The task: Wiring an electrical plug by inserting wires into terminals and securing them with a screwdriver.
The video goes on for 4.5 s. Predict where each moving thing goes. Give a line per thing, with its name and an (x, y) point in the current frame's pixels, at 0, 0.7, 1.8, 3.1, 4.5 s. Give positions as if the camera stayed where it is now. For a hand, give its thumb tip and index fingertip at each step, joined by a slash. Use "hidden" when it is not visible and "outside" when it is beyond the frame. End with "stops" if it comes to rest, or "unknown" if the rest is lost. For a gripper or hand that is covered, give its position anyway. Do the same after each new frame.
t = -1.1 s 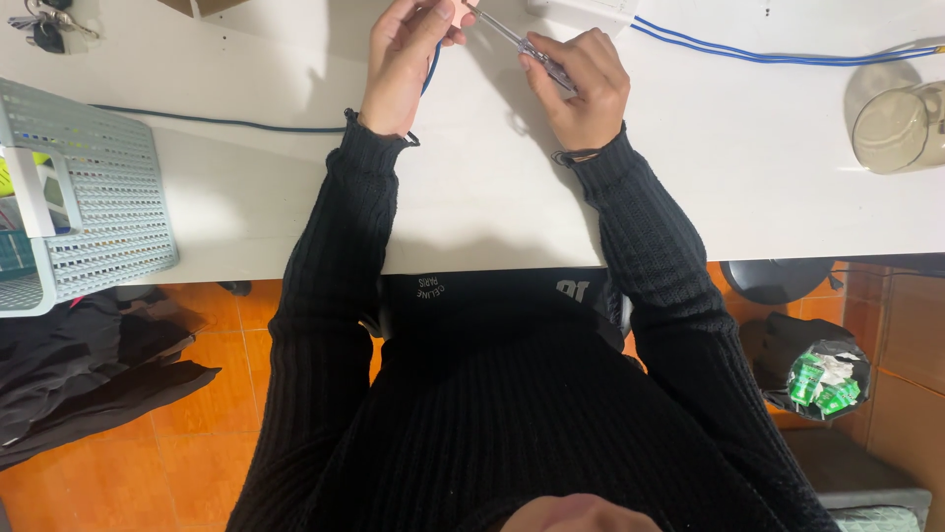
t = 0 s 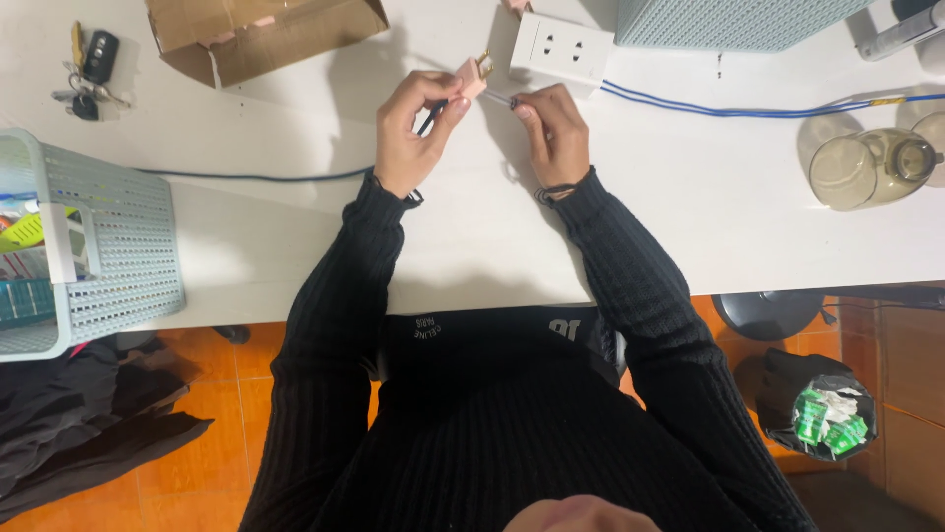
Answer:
pink electrical plug with blue cable: (470, 78) (466, 87) (467, 86) (454, 90) (473, 79)
left hand: (462, 99)/(454, 104) (453, 106)/(454, 96) (455, 105)/(457, 97) (447, 81)/(457, 97) (464, 100)/(463, 90)
right hand: (523, 108)/(513, 101) (504, 122)/(521, 113) (521, 113)/(510, 106) stops

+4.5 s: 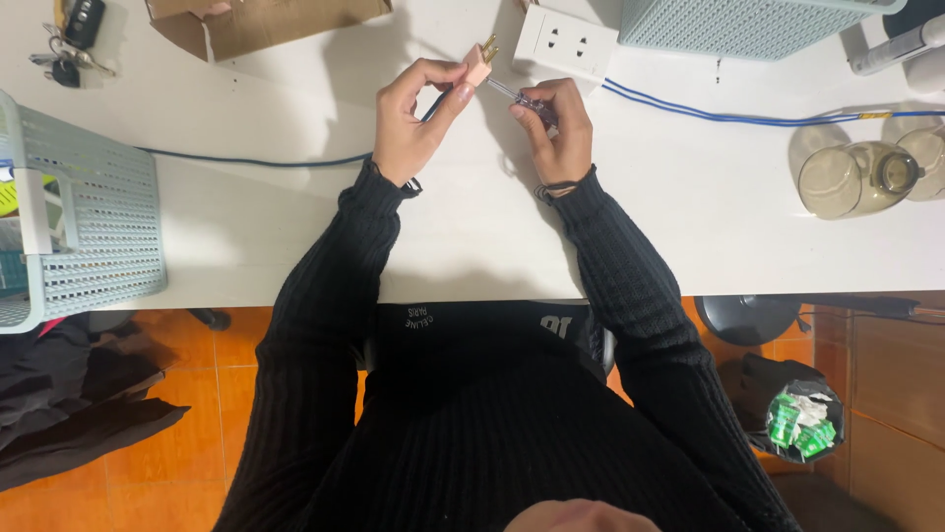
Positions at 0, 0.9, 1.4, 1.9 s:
pink electrical plug with blue cable: (477, 65) (467, 71) (475, 75) (457, 95)
clear-handled screwdriver: (524, 100) (501, 109) (505, 102) (515, 105)
left hand: (466, 86)/(466, 76) (455, 87)/(454, 83) (465, 91)/(462, 67) (445, 105)/(460, 93)
right hand: (516, 104)/(525, 97) (509, 113)/(500, 120) (496, 108)/(508, 87) (521, 94)/(565, 24)

